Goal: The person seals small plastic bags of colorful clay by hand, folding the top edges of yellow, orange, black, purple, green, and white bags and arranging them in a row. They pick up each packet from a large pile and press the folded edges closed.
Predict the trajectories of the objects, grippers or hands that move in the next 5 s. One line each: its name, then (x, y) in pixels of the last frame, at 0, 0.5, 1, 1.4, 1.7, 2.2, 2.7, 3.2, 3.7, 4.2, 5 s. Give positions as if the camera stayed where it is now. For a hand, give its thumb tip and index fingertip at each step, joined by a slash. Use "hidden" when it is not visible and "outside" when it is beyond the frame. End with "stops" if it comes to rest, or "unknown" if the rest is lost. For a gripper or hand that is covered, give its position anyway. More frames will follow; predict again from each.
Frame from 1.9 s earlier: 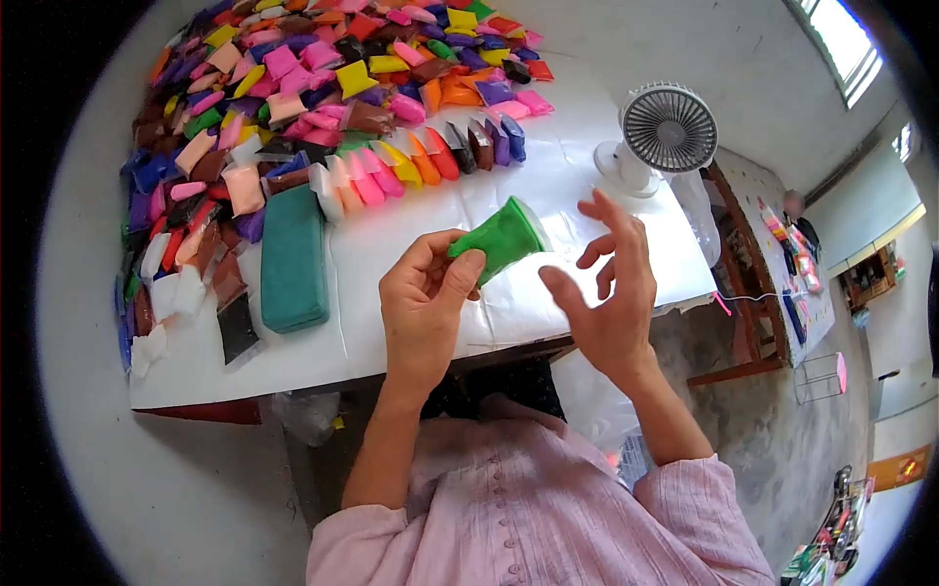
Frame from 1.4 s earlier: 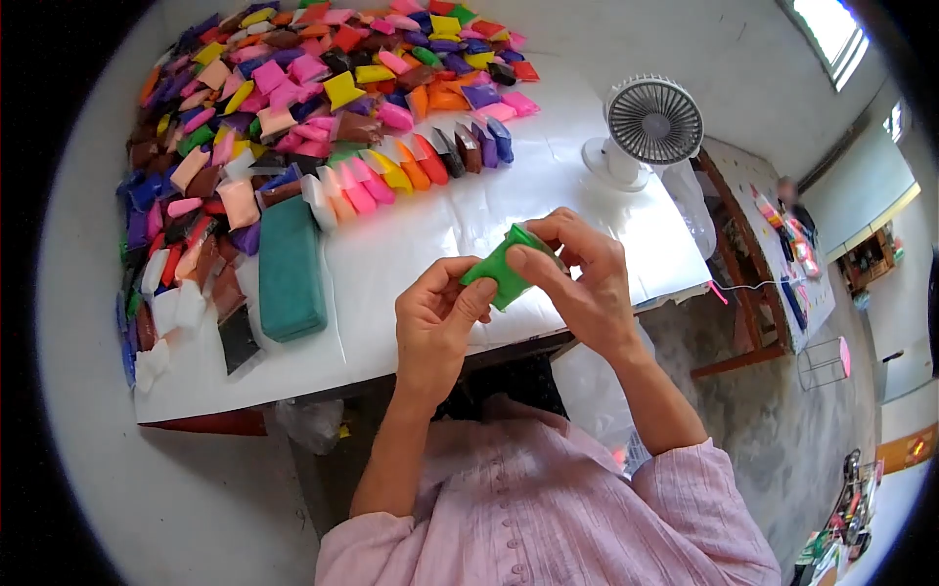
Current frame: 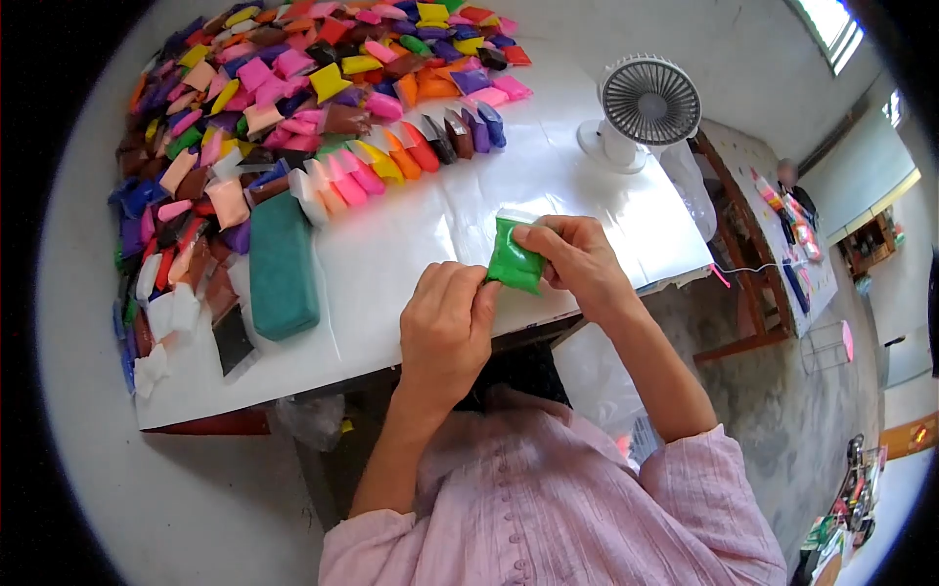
green clay packet: (516, 255) (517, 256) (533, 250) (533, 243) (553, 191) (514, 117) (509, 119) stops
left hand: (491, 288)/(482, 278) (489, 284)/(485, 283) (502, 290)/(499, 278) (520, 267)/(517, 241) (508, 238)/(508, 214) (496, 251)/(508, 255) (503, 254)/(511, 259) (507, 255)/(511, 260) stops
right hand: (520, 227)/(530, 259) (528, 296)/(552, 293) (550, 294)/(556, 293) (548, 291)/(561, 268) (553, 205)/(568, 206) (516, 128)/(528, 126) (515, 140)/(520, 120) (513, 144)/(522, 125) (516, 141)/(524, 126) (513, 143)/(522, 124) (526, 231)/(529, 196)

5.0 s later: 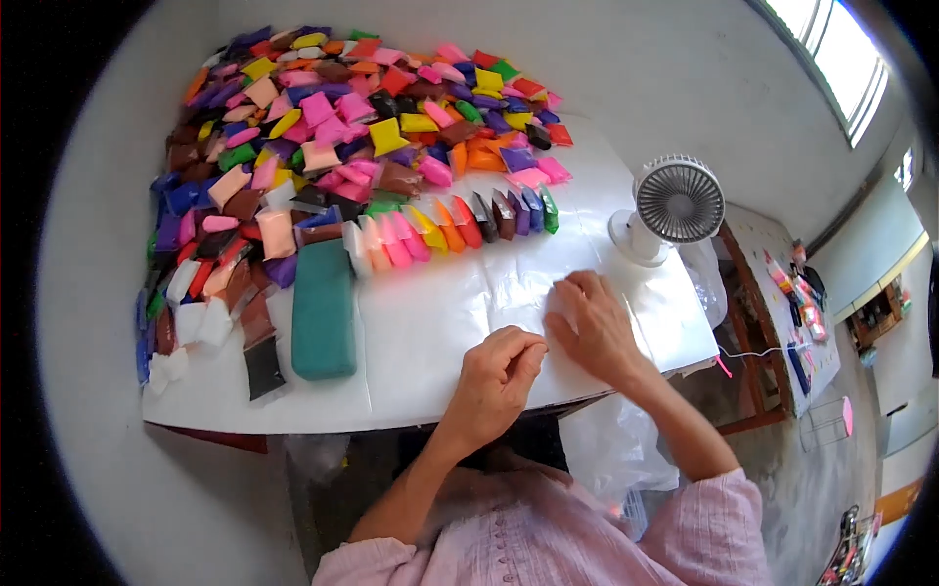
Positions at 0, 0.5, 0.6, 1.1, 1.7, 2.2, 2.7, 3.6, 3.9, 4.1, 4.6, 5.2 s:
white clay packet: (279, 195) (279, 195) (279, 195) (295, 199) (331, 207) (561, 396) (569, 421) (573, 427) (570, 429) (562, 426) (581, 415) (574, 418)
left hand: (538, 348)/(541, 352) (413, 377)/(423, 371) (316, 333)/(330, 327) (269, 192)/(260, 196) (291, 208)/(294, 216) (552, 399)/(551, 385) (571, 429)/(568, 421) (568, 432)/(572, 421) (565, 434)/(567, 426) (562, 429)/(564, 422) (559, 431)/(559, 411) (573, 438)/(567, 426)
right hand: (555, 319)/(562, 287) (562, 355)/(565, 331) (562, 356)/(564, 332) (563, 356)/(565, 332) (574, 351)/(576, 329) (584, 395)/(579, 390) (582, 409)/(585, 416) (581, 426)/(582, 421) (577, 424)/(579, 424) (573, 422)/(577, 410) (576, 434)/(589, 404) (578, 428)/(581, 421)

